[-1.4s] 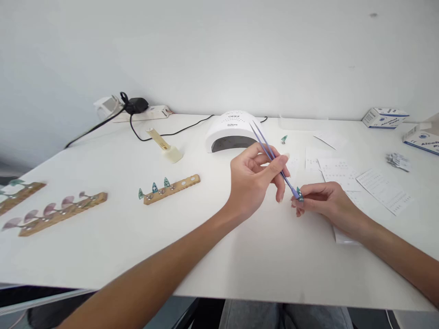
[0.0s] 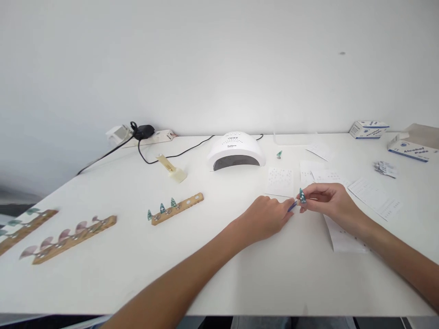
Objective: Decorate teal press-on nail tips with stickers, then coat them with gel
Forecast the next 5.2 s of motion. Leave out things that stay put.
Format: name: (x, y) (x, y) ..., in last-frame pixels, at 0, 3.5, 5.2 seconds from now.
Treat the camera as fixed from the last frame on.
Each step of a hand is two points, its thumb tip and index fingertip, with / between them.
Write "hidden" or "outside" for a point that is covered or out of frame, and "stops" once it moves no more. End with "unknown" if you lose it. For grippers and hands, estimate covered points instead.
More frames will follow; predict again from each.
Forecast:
teal press-on nail tip: (302, 196) (184, 197) (184, 197)

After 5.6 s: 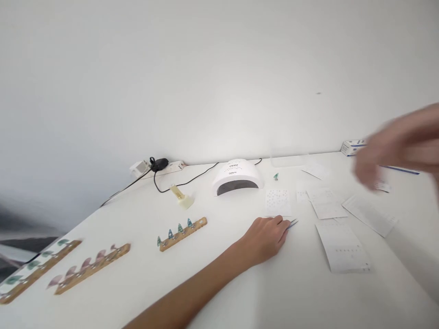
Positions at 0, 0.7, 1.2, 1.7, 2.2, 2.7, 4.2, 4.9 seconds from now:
blue-purple tweezers: (289, 226) (259, 220) (251, 220) (250, 221) (254, 215) (250, 211) (259, 227) (256, 215)
teal press-on nail tip: (276, 177) (275, 177) (273, 241) (272, 254) stops
shiny star sticker sheet: (278, 202) (278, 202) (278, 202) (278, 202) (276, 201) (278, 205) (271, 221) (270, 219)
left hand: (282, 229)/(285, 230) (259, 215)/(266, 211) (253, 210)/(260, 206) (254, 210)/(261, 206) (256, 207)/(258, 194) (258, 200)/(262, 198) (265, 220)/(258, 226) (263, 212)/(254, 220)

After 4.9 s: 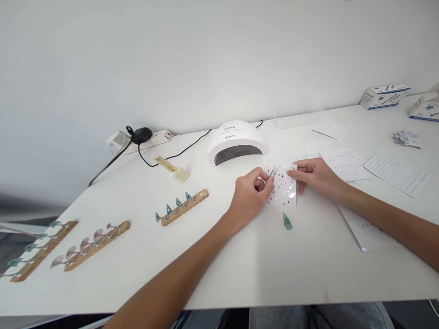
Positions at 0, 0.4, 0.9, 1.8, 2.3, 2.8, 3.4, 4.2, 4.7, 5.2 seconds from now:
blue-purple tweezers: (265, 183) (263, 179) (264, 179) (269, 186) (270, 185) (271, 186) (271, 185) (259, 169) (266, 174) (265, 175)
left hand: (273, 179)/(264, 188) (271, 176)/(261, 186) (271, 176)/(261, 186) (275, 184)/(267, 191) (276, 184)/(267, 191) (276, 184)/(268, 192) (277, 182)/(268, 191) (265, 168)/(272, 165) (267, 174)/(271, 173) (267, 174)/(271, 173)

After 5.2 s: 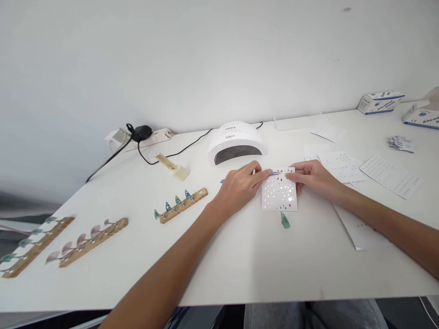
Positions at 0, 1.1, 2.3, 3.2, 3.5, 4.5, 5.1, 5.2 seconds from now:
blue-purple tweezers: (264, 175) (261, 173) (259, 173) (277, 193) stops
teal press-on nail tip: (285, 220) (285, 220) (315, 161) (300, 178) stops
shiny star sticker sheet: (279, 190) (284, 181) stops
left hand: (265, 174)/(270, 174) (264, 171)/(268, 170) (268, 171)/(266, 175) (284, 189)/(286, 194) stops
right hand: (283, 178)/(284, 183) (300, 167)/(297, 158) (309, 167)/(311, 168) (298, 181)/(297, 180) stops

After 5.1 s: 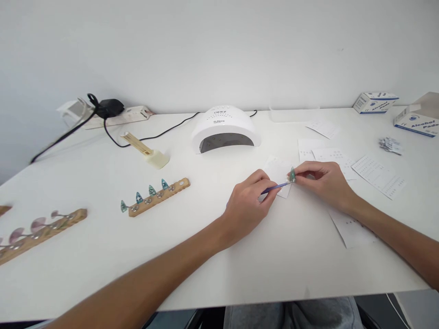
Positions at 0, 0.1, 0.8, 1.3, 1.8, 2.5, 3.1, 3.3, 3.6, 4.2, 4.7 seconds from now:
blue-purple tweezers: (269, 189) (269, 189) (269, 189) (269, 189) (269, 190) (267, 158) (254, 165) (250, 164) (257, 166) stops
teal press-on nail tip: (292, 175) (292, 175) (292, 175) (292, 175) (292, 175) (290, 181) (279, 199) (279, 203) stops
left hand: (276, 187)/(278, 192) (277, 187)/(278, 192) (277, 187)/(278, 192) (277, 186)/(278, 192) (277, 187)/(278, 193) (268, 162)/(277, 160) (268, 155)/(260, 158) (269, 159)/(254, 160) (274, 165)/(263, 166) (270, 163)/(261, 164) (272, 168)/(264, 168)
right hand: (292, 177)/(289, 178) (292, 177)/(289, 178) (292, 178)/(289, 178) (292, 177)/(290, 179) (293, 177)/(290, 179) (290, 184)/(288, 184) (278, 208)/(278, 206) stops

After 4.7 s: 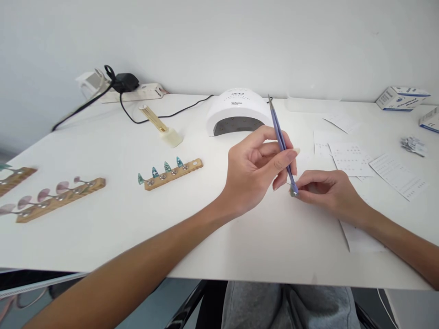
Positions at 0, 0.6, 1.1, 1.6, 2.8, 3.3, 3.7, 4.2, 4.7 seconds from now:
left hand: (298, 151)/(289, 152) (296, 149)/(288, 150) (295, 146)/(290, 149) (303, 157)/(304, 161) (299, 149)/(297, 151) (299, 149)/(296, 151) (297, 148)/(293, 151) (297, 148)/(292, 152) (302, 153)/(299, 156)

